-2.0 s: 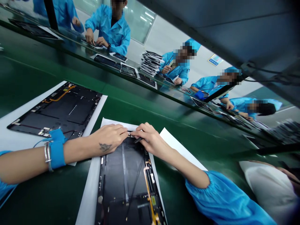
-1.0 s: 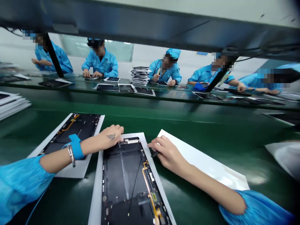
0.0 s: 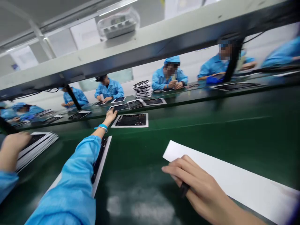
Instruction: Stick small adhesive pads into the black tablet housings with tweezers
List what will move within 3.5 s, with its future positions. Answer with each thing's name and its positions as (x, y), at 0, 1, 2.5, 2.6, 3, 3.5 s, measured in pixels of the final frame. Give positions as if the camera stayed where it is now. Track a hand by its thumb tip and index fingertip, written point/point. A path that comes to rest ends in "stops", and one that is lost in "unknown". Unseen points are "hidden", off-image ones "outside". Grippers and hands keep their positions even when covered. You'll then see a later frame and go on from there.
black tablet housing on white liner: (131, 120) hidden (114, 116) stops
black tablet housing on white liner: (99, 159) (88, 165) hidden (138, 156) stops
black tweezers: (184, 189) (99, 135) outside outside outside outside
blank white backing sheet: (230, 180) (230, 180) (230, 180) (230, 180) (209, 166) (204, 164)
left hand: (116, 113)/(115, 113) (85, 143)/(89, 138) unknown
right hand: (183, 177)/(164, 173) (110, 149)/(96, 142) outside outside outside outside

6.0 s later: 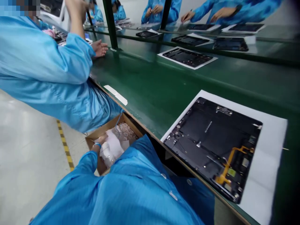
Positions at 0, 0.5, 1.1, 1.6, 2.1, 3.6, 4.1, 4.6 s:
black tablet housing on white liner: (213, 145) (213, 145) (189, 140) (190, 149) (190, 152) (190, 153) (189, 150) (189, 149)
black tweezers: hidden hidden outside outside outside outside outside (281, 100)

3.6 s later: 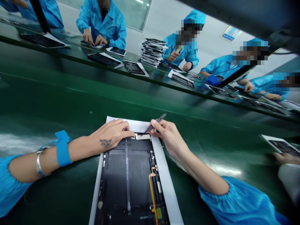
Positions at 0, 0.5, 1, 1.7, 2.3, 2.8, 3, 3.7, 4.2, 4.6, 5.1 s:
black tablet housing on white liner: (130, 181) (128, 179) (128, 179) (128, 177) (126, 177) (125, 176) (125, 175) (128, 175) (131, 177) stops
black tweezers: (154, 124) (157, 125) (150, 132) (153, 137) (167, 129) (166, 129) (164, 129) (143, 131) (138, 134) (147, 141) (156, 138)
right hand: (150, 120)/(152, 132) (152, 122)/(151, 131) (145, 133)/(143, 134) (148, 136)/(146, 136) (163, 126)/(158, 131) (161, 126)/(157, 131) (160, 126)/(156, 131) (140, 132)/(141, 135) (144, 134)/(141, 134) (147, 140)/(139, 138) (152, 138)/(146, 139)

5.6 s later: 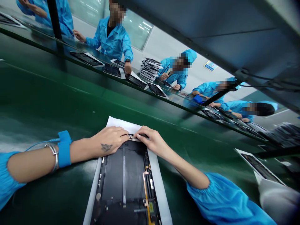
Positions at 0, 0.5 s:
right hand: (136, 136)/(134, 138) (144, 136)/(137, 136)

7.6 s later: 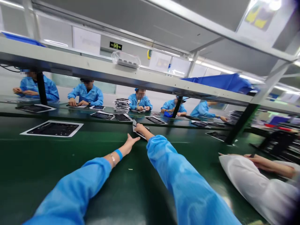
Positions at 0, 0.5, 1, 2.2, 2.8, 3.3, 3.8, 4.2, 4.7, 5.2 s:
black tablet housing on white liner: (142, 131) (122, 126) hidden (90, 220) stops
black tweezers: hidden (149, 122) (162, 145) (153, 153) (166, 159) (163, 153) (155, 167) (152, 167) (149, 166) (153, 155)
white sheet of adhesive pads: hidden hidden hidden hidden (160, 177) (157, 171) (156, 169) (155, 170) (154, 171) (150, 172)
left hand: (137, 139)/(129, 134) (113, 113)/(113, 112) unknown
right hand: (134, 130)/(136, 129) (145, 123)/(145, 127) (159, 144)/(161, 149) (148, 151)/(145, 155) (162, 169)/(162, 168) (158, 145)/(152, 152) (151, 166)/(149, 171) (147, 166)/(148, 175) (145, 166)/(147, 177) (149, 154)/(149, 160)

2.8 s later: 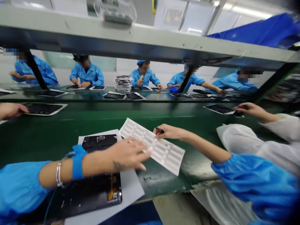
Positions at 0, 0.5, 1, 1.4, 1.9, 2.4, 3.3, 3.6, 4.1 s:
black tablet housing on white liner: (89, 178) (89, 178) (89, 178) (89, 178) (89, 178) (89, 178) (104, 178) stops
black tweezers: (159, 131) (156, 125) (148, 138) (145, 138) (143, 138) (145, 127) (114, 129) stops
white sheet of adhesive pads: (152, 146) (150, 141) (150, 139) (148, 141) (148, 141) (144, 142) (152, 141) stops
left hand: (146, 170)/(148, 153) (132, 153)/(139, 145) (130, 161)/(139, 154) (134, 159)/(141, 155) (135, 160)/(141, 155) (132, 159)/(140, 154) (95, 146)/(102, 146) stops
right hand: (155, 139)/(155, 139) (150, 118)/(146, 126) (144, 137)/(143, 142) (140, 137)/(142, 145) (139, 138)/(141, 147) (141, 126)/(143, 133) (106, 128)/(114, 136) stops

